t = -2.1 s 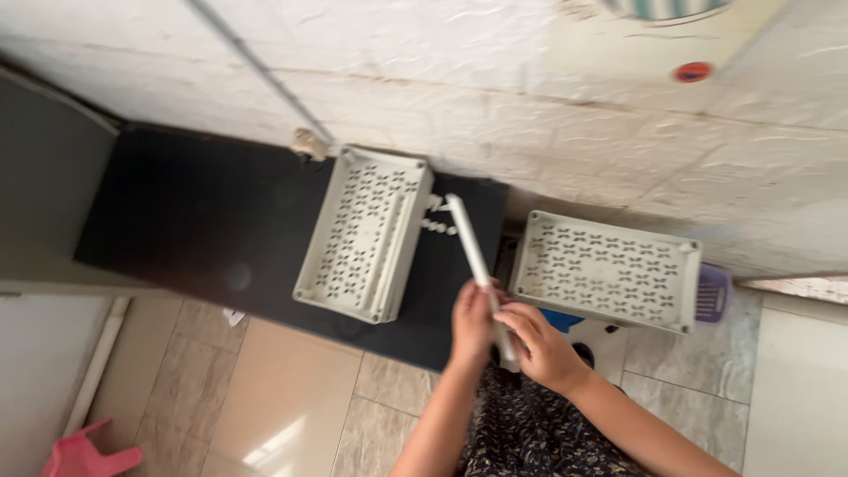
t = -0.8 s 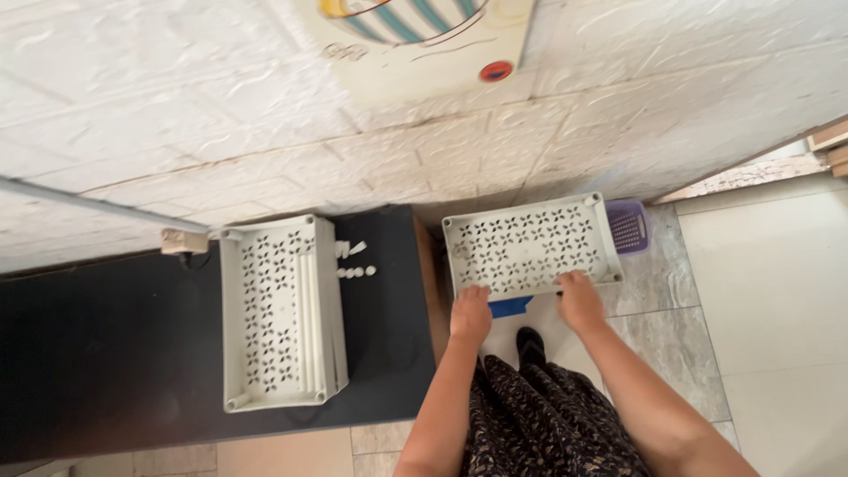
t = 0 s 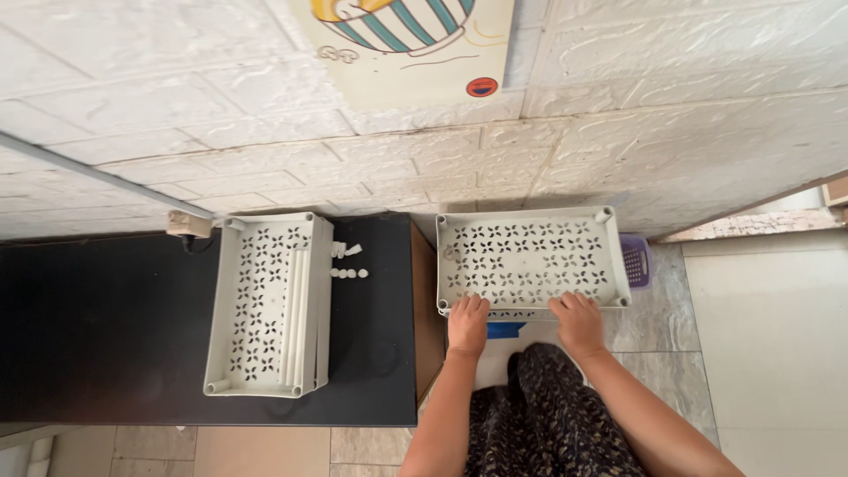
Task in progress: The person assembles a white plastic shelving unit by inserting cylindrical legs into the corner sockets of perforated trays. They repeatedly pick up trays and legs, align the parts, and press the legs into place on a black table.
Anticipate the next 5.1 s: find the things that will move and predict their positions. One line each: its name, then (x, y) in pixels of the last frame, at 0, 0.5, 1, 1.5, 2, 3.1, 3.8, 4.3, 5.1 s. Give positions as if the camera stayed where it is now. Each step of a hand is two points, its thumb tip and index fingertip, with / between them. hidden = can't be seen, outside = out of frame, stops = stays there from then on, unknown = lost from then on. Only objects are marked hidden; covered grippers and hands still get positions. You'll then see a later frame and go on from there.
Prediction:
white perforated tray: (530, 261) (557, 282) (589, 411) outside outside outside outside outside outside
white perforated tray with wheels: (517, 315) (538, 336) (542, 454) outside outside outside outside (0, 397) (9, 378)
left hand: (481, 312)/(485, 309) (471, 348)/(481, 342) outside outside outside outside outside outside outside
right hand: (564, 315)/(552, 306) (594, 352)/(579, 349) outside outside outside outside outside outside (61, 376)/(77, 359)

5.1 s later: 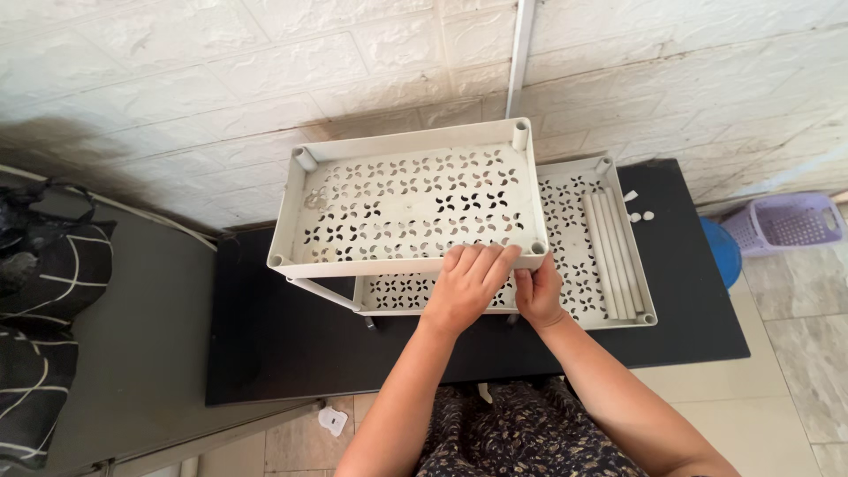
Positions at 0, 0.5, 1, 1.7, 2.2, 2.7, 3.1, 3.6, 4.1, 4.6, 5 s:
white perforated tray: (411, 201) (402, 211) (397, 215) (376, 230) (361, 228) (386, 216) (415, 215) (398, 233) (390, 231) (408, 247) (395, 237)
white perforated tray with wheels: (417, 289) (417, 289) (417, 289) (417, 289) (417, 289) (417, 289) (428, 292) (426, 311) (380, 301) (459, 348) (430, 355)
white plastic leg tube: (325, 293) (325, 293) (304, 309) (282, 325) (301, 303) (293, 305) (318, 319) (293, 277) (285, 277) hidden hidden
white plastic leg tube: hidden (530, 274) (530, 274) (530, 274) (530, 274) (530, 274) (531, 283) (479, 345) hidden hidden hidden
left hand: (499, 269)/(513, 244) (499, 277)/(501, 249) (356, 294)/(351, 287) (304, 317)/(281, 310) (320, 299)/(308, 287) (338, 310)/(318, 299) (423, 293)/(435, 263) (359, 295)/(369, 277) (469, 343)/(484, 326) (394, 380)/(422, 356) (370, 378)/(387, 331)
right hand: (522, 265)/(525, 253) (532, 270)/(543, 253) (436, 281)/(431, 269) (337, 297)/(331, 289) (299, 291)/(296, 286) (367, 293)/(364, 273) (574, 235)/(541, 219) (508, 315)/(494, 308) (526, 237)/(518, 223) (515, 322)/(513, 310) (481, 357)/(473, 324)

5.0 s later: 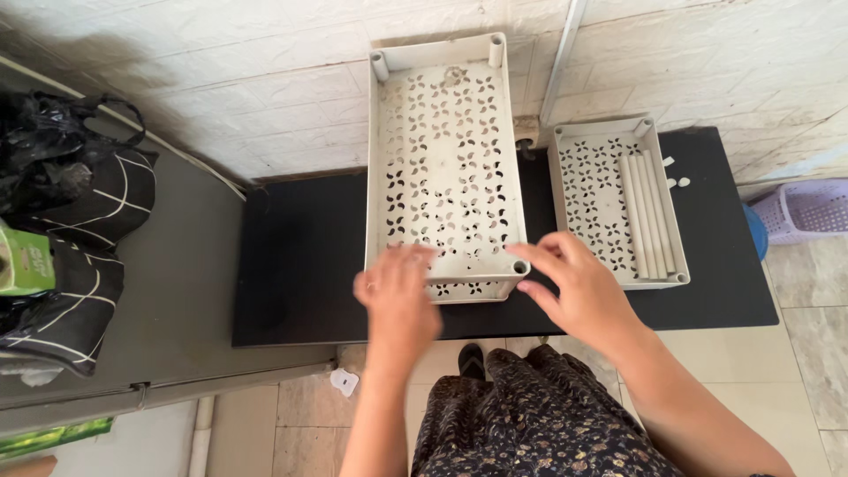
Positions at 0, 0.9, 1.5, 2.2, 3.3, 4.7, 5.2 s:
white perforated tray: (444, 162) (462, 164) (459, 157) (432, 179) (424, 173) (482, 195) (476, 200)
white perforated tray with wheels: (464, 289) (440, 294) (440, 294) (477, 257) (445, 248) stops
white plastic leg tube: hidden hidden hidden (528, 153) (537, 250) stops
white plastic leg tube: hidden (511, 292) hidden hidden (343, 292) stops
white plastic leg tube: hidden (406, 292) (406, 292) (328, 261) hidden (336, 197) (336, 197)
left hand: (408, 300)/(429, 254) (512, 275)/(519, 271) (509, 257)/(513, 256) (398, 286)/(393, 295) (463, 251)/(470, 221) (513, 254)/(515, 224) (491, 275)/(502, 254)
right hand: (520, 286)/(515, 254) (519, 282)/(518, 267) (516, 255)/(515, 247) (553, 217)/(552, 211) (542, 237)/(548, 212) (539, 224)/(538, 215) (559, 237)/(556, 219)

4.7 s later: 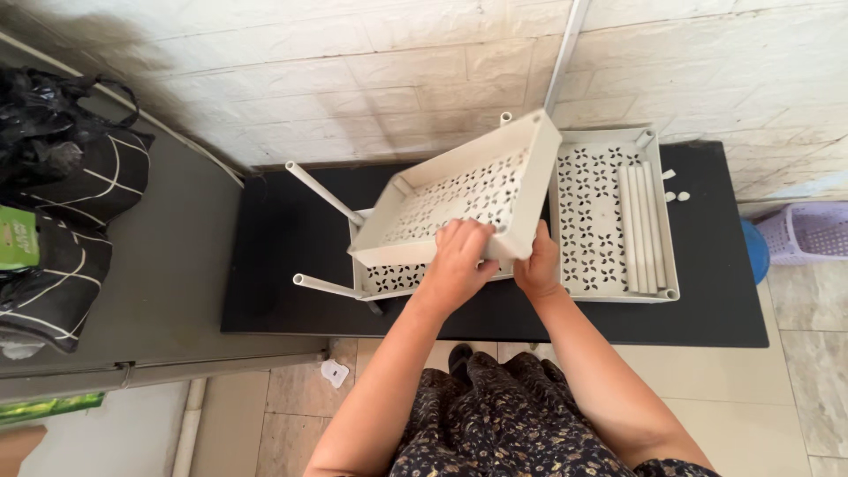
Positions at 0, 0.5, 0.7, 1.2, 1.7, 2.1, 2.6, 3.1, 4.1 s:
white perforated tray: (457, 199) (454, 204) (464, 203) (591, 155) (674, 237) (641, 218) (630, 219) stops
white plastic leg tube: (524, 257) (524, 257) (524, 257) (524, 257) (524, 257) (524, 257) (524, 257) (524, 257) (514, 274)
left hand: (489, 260)/(491, 230) (465, 279)/(475, 259) (459, 296)/(466, 291) (565, 297)/(584, 310) (619, 303)/(596, 260) (587, 281)/(574, 248) (581, 276)/(567, 242) (583, 286)/(571, 268) (488, 296)/(494, 297)
right hand: (520, 231)/(520, 222) (538, 246)/(537, 227) (608, 247)/(572, 232) (690, 308)/(674, 282) (695, 342)/(706, 330) (669, 307)/(674, 301) (661, 299)/(655, 305) (632, 295)/(630, 319) (509, 251)/(525, 277)

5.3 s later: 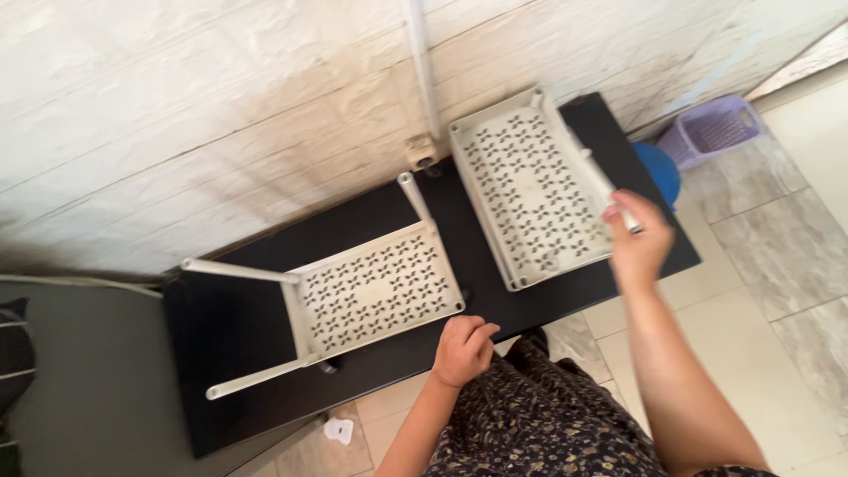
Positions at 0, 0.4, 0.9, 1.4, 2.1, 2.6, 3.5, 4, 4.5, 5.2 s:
white perforated tray with wheels: (375, 291) (375, 291) (375, 291) (375, 291) (375, 291) (375, 291) (375, 291) (375, 291) (375, 291) (380, 267)
white plastic leg tube: (607, 189) (574, 171) stops
white plastic leg tube: (417, 201) (417, 201) (417, 201) (410, 197) (421, 202) (400, 200) (561, 181) (564, 178) stops
left hand: (486, 334)/(493, 326) (568, 288)/(580, 252) (572, 279)/(581, 250) (447, 273)/(422, 257) (448, 275)/(440, 260) (447, 272)/(440, 254) (579, 235)/(573, 224) (581, 240)/(577, 229) (403, 315)/(402, 304) (255, 348)/(246, 335)
right hand: (613, 210)/(617, 197) (590, 232)/(585, 211) (572, 235)/(565, 225) (399, 202)/(397, 183) (387, 182)/(401, 196) (357, 196)/(389, 204) (583, 237)/(580, 227) (580, 243)/(575, 231) (467, 291)/(464, 289) (414, 300)/(414, 302)

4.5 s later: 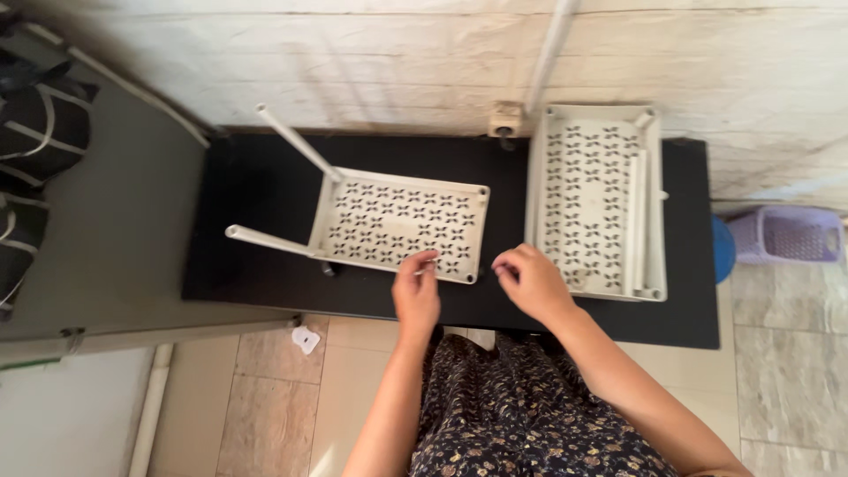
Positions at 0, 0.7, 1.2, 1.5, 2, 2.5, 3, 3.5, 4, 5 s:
white perforated tray with wheels: (400, 225) (414, 215) (448, 209) stops
white plastic leg tube: (270, 241) (270, 241) (270, 241) (280, 217) (291, 203) (459, 207) (646, 218) (630, 215) (621, 223) (621, 223)
white plastic leg tube: (298, 142) (298, 142) (298, 142) (298, 142) (298, 142) (298, 142) (298, 142) (298, 142) (298, 142) (319, 107)
left hand: (431, 265)/(434, 255) (284, 231)/(281, 215) (327, 245)/(319, 224) (336, 233)/(345, 230) (356, 230)/(355, 221) (399, 235)/(378, 212) (589, 294)/(606, 271) (600, 294)/(614, 275) (437, 236)/(446, 221) (363, 217)/(353, 185)
right hand: (500, 272)/(498, 269) (438, 259)/(437, 261) (320, 231)/(321, 198) (255, 210)/(264, 220) (257, 204)/(275, 212) (483, 205)/(478, 193) (656, 250)/(666, 256) (619, 268)/(631, 270) (497, 204)/(508, 207) (296, 81)/(313, 113)

